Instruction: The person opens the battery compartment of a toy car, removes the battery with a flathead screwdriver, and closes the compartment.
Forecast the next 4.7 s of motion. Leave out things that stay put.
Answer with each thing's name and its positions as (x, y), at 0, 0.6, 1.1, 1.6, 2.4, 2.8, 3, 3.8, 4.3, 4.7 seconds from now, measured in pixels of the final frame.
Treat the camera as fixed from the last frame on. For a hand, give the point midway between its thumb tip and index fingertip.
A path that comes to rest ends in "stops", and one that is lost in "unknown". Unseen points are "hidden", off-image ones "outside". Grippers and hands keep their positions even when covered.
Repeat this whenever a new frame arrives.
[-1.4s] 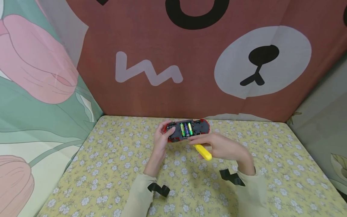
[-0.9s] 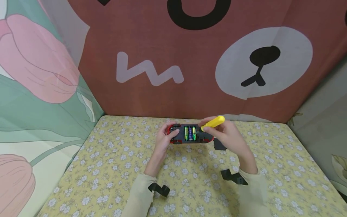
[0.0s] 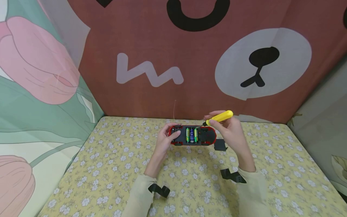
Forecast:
yellow-handled screwdriver: (215, 120) (214, 120) (213, 120) (214, 119) (216, 118) (218, 119) (216, 121) (219, 122) (233, 121) (244, 129)
right hand: (211, 118) (210, 119) (209, 119) (210, 118) (212, 117) (214, 116) (213, 116) (219, 113) (233, 113) (245, 120)

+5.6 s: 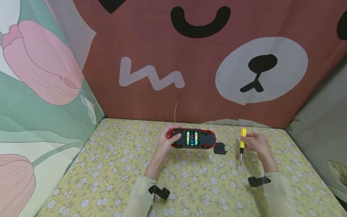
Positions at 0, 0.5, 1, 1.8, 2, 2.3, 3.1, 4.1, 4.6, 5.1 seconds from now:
yellow-handled screwdriver: (242, 143) (242, 148) (242, 152) stops
right hand: (245, 137) (245, 141) (245, 145) (245, 145) (246, 140) (243, 131) (226, 123) (199, 130) (192, 134) (190, 134)

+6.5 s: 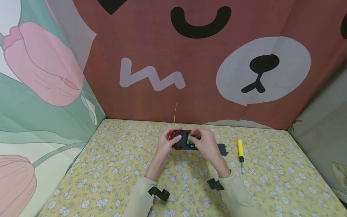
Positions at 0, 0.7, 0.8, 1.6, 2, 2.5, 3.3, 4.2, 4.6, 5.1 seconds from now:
green battery: (188, 139) (190, 135) (191, 135) (210, 130) (214, 131) (214, 135) (209, 143) (209, 148) stops
dark blue battery: (192, 145) (191, 143) (191, 142) (186, 137) (184, 136) stops
left hand: (182, 132) (181, 131) (181, 131) (176, 129) (172, 129) stops
right hand: (191, 137) (190, 132) (191, 131) (210, 125) (216, 126) (216, 130) (212, 138) (210, 145) stops

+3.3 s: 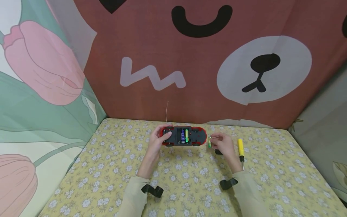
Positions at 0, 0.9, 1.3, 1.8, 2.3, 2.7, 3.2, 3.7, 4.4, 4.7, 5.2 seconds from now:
green battery: (210, 142) (209, 148) stops
right hand: (212, 138) (210, 144) (210, 146) (211, 145) (214, 136) (209, 129) (195, 131) (188, 137) (184, 141) stops

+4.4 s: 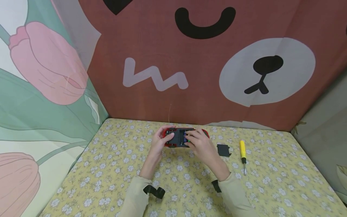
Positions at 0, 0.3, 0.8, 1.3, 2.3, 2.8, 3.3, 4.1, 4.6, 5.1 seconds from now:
dark blue battery: (185, 138) (185, 138) (184, 137) (183, 138) (185, 137) (189, 136) (199, 135) (209, 132) (215, 130) (219, 131)
right hand: (186, 141) (185, 141) (184, 142) (183, 142) (185, 140) (190, 136) (199, 130) (212, 125) (217, 123) (221, 123)

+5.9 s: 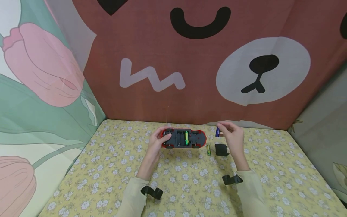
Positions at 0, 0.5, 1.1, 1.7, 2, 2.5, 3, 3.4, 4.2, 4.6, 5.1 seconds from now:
dark blue battery: (218, 131) (218, 133) (218, 136) (216, 139) (217, 141) (216, 141) (216, 145) (215, 149) (213, 151) stops
right hand: (220, 123) (219, 125) (219, 128) (218, 132) (218, 134) (218, 135) (216, 139) (215, 143) (214, 146) stops

